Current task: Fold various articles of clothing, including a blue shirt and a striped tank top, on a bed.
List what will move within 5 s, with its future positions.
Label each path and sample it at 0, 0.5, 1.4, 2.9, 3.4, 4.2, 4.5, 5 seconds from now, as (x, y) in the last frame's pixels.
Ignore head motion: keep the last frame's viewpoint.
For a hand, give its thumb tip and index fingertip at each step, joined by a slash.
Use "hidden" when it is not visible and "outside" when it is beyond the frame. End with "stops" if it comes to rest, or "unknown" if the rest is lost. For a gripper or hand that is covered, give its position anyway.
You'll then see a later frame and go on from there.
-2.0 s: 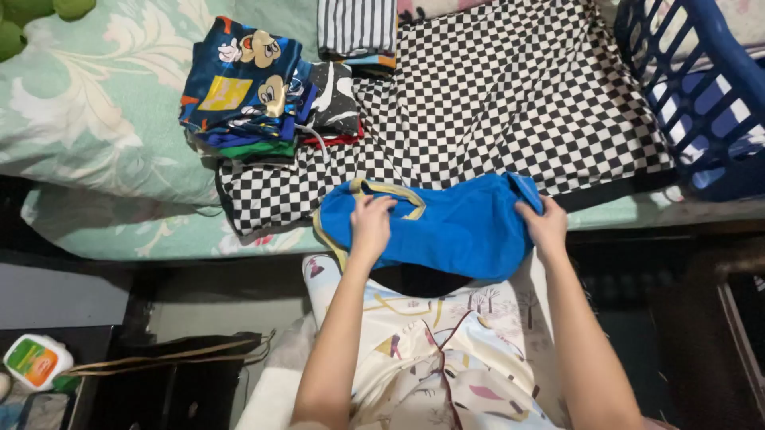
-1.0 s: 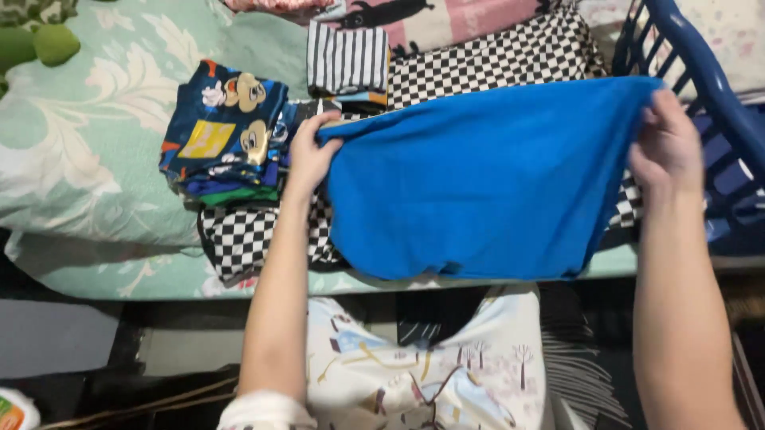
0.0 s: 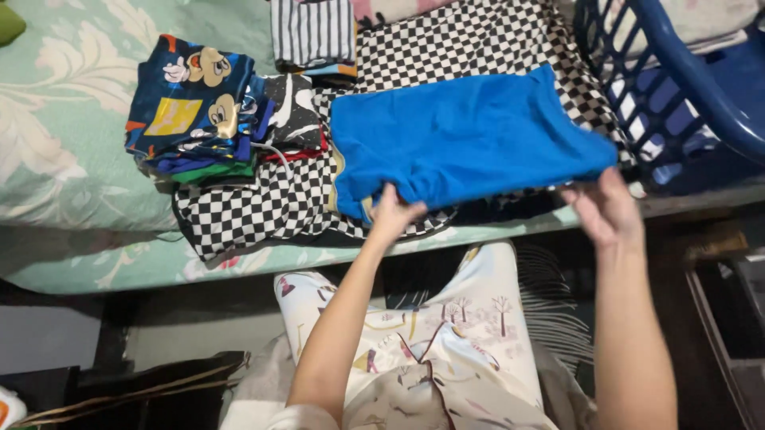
blue tank top with yellow trim: (460, 141) (458, 164) (463, 168) (453, 167) (447, 170) (451, 166) (456, 165) (449, 174)
left hand: (425, 205)/(401, 179) (398, 233)/(381, 217) (375, 203)/(339, 187) (329, 235)/(320, 224) (331, 242)/(318, 220) (325, 253)/(332, 223) (323, 248)/(324, 218) (352, 137)/(349, 111)
right hand: (615, 161)/(592, 142) (590, 221)/(580, 210) (572, 243)/(580, 241) (407, 260)/(401, 244) (406, 258)/(399, 247) (406, 253)/(400, 245) (422, 237)/(415, 224) (501, 156)/(511, 136)

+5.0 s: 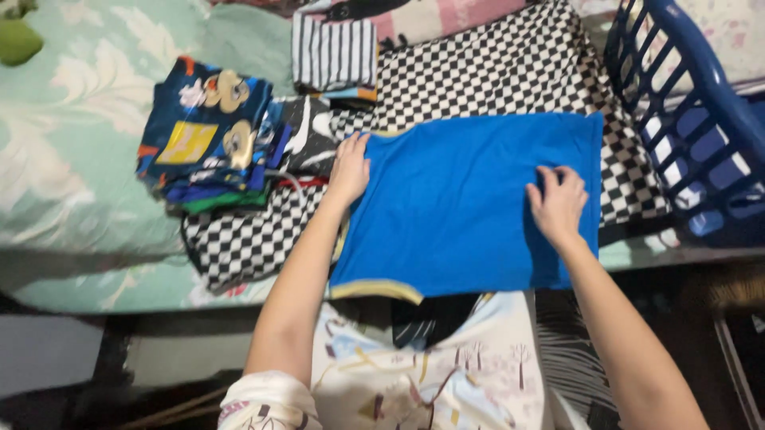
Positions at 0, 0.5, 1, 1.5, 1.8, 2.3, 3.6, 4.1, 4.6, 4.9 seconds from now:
blue tank top with yellow trim: (469, 205) (463, 225) (466, 221) (463, 225) (463, 225) (470, 222) (459, 229) (468, 229) (461, 225) (459, 226)
left hand: (368, 161)/(366, 134) (352, 152)/(354, 139) (367, 163)/(378, 159) (351, 168)/(356, 151) (338, 142)/(337, 135) (428, 127)/(410, 111) (332, 179)/(330, 166) (347, 178)/(321, 164) (335, 161)/(319, 148) (328, 151)/(321, 146)
right hand: (525, 189)/(537, 169) (554, 147)/(583, 130) (569, 133)/(573, 145) (602, 131)/(591, 135) (591, 132)/(589, 132) (582, 137)/(584, 139) (528, 191)/(535, 168) (574, 157)/(595, 162) (577, 144)/(584, 148) (553, 170)/(564, 161)

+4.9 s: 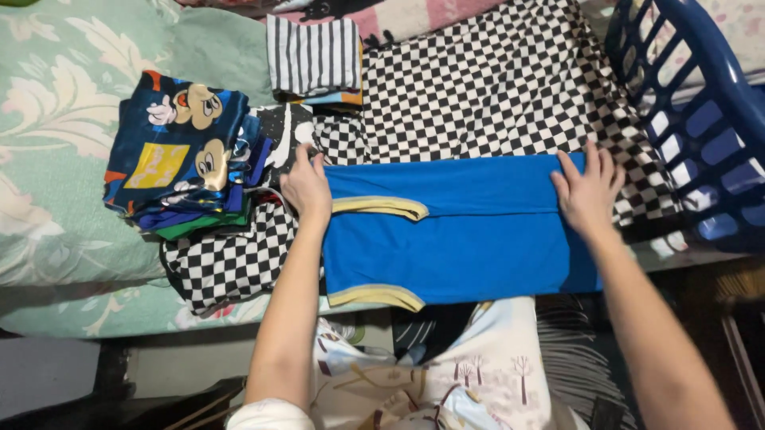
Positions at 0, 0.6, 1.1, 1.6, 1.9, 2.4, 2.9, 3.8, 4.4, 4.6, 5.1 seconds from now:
blue tank top with yellow trim: (460, 229) (469, 224) (468, 195) (465, 193) (465, 205) (458, 209) (457, 210) (455, 215) (468, 211) (472, 213) (506, 213)
left hand: (318, 154)/(310, 148) (352, 302)/(361, 270) (326, 188)/(321, 183) (319, 198)/(315, 204) (325, 235)/(313, 231) (421, 237)/(412, 202) (419, 236)/(413, 200) (340, 219)/(320, 206) (349, 215)/(319, 204) (347, 215)/(329, 212) (465, 217)/(456, 202)
right hand: (561, 166)/(573, 156) (602, 279)/(590, 279) (634, 174)/(628, 171) (607, 172)/(625, 179) (607, 201)/(619, 210) (594, 227)/(599, 220) (609, 218)/(599, 213) (477, 204)/(473, 191) (396, 245)/(390, 211) (396, 246)/(391, 209) (489, 193)/(461, 188)

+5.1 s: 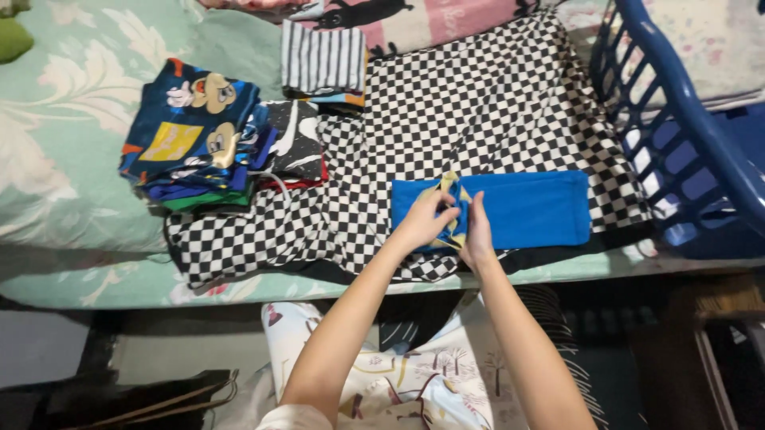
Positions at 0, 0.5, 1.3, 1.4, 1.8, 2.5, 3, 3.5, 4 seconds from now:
blue tank top with yellow trim: (496, 211) (500, 208) (470, 216) (463, 214) (433, 218) (485, 218) (444, 224) (431, 247) (448, 220)
left hand: (458, 212)/(450, 199) (408, 204)/(396, 197) (459, 234)/(461, 203) (454, 220)/(449, 189) (434, 209)/(424, 181) (476, 208)/(482, 174) (424, 227)/(418, 213) (399, 276)/(390, 259) (432, 214)/(391, 182)
right hand: (480, 193)/(456, 189) (424, 220)/(419, 198) (542, 211)/(579, 201) (532, 214)/(561, 201) (452, 231)/(454, 199) (533, 241)/(484, 225) (469, 238)/(466, 226) (457, 220)/(465, 202) (475, 222)/(496, 198)

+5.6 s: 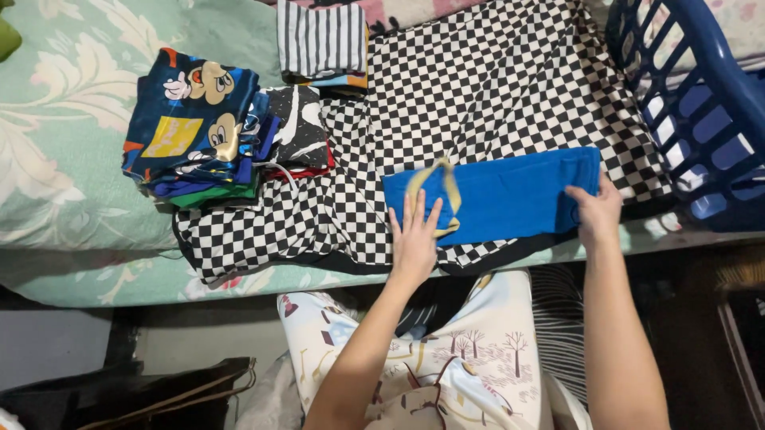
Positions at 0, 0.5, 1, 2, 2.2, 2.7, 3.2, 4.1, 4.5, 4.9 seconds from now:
blue tank top with yellow trim: (493, 197) (470, 207) (463, 208) (467, 207) (466, 203) (517, 206) (472, 216) (474, 218) (456, 202) (351, 44)
left hand: (424, 233)/(435, 197) (422, 243)/(431, 210) (417, 233)/(441, 199) (403, 212)/(379, 202) (401, 219)/(390, 217) (504, 196)/(500, 168) (438, 209)/(430, 205) (463, 183)/(443, 179) (436, 190)/(435, 185) (310, 59)/(319, 54)
right hand: (568, 187)/(586, 163) (514, 213)/(514, 171) (496, 223)/(492, 183) (469, 239)/(475, 228) (449, 248)/(458, 219) (512, 231)/(509, 223) (504, 219)/(506, 223) (503, 204)/(498, 212) (487, 171)/(484, 165) (373, 101)/(386, 52)

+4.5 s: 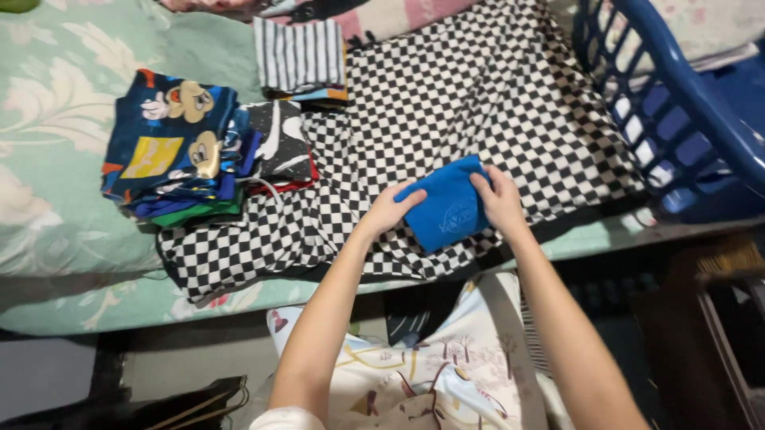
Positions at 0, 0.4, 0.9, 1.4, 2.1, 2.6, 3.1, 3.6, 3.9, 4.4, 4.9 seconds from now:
blue tank top with yellow trim: (445, 204) (330, 50) (312, 64) (284, 39) stops
navy garment with white stripes: (667, 127) (667, 127) (667, 127) (667, 127) (667, 127) (643, 99) (600, 79) (393, 198) (389, 210) (372, 226) (382, 197)
blue plastic laundry basket: (688, 100) (688, 100) (688, 100) (688, 100) outside (733, 64) outside outside (659, 120) stops
left hand: (424, 193)/(423, 188) (292, 67)/(302, 62) (287, 92)/(279, 91) (430, 67)/(422, 32) (608, 124)/(602, 123) (675, 150)/(692, 150) (578, 75)/(590, 54) (367, 214)/(356, 190) (362, 234)/(353, 213) (344, 235)/(344, 234) (263, 210)/(252, 202)
right hand: (474, 172)/(471, 166) (357, 107)/(368, 58) (325, 111)/(314, 74) (504, 75)/(506, 53) (577, 187)/(587, 162) (526, 185)/(545, 159) (565, 189)/(569, 161) (643, 164)/(686, 123) (477, 211)/(477, 189) (356, 267)/(360, 245) (502, 170)/(494, 166)

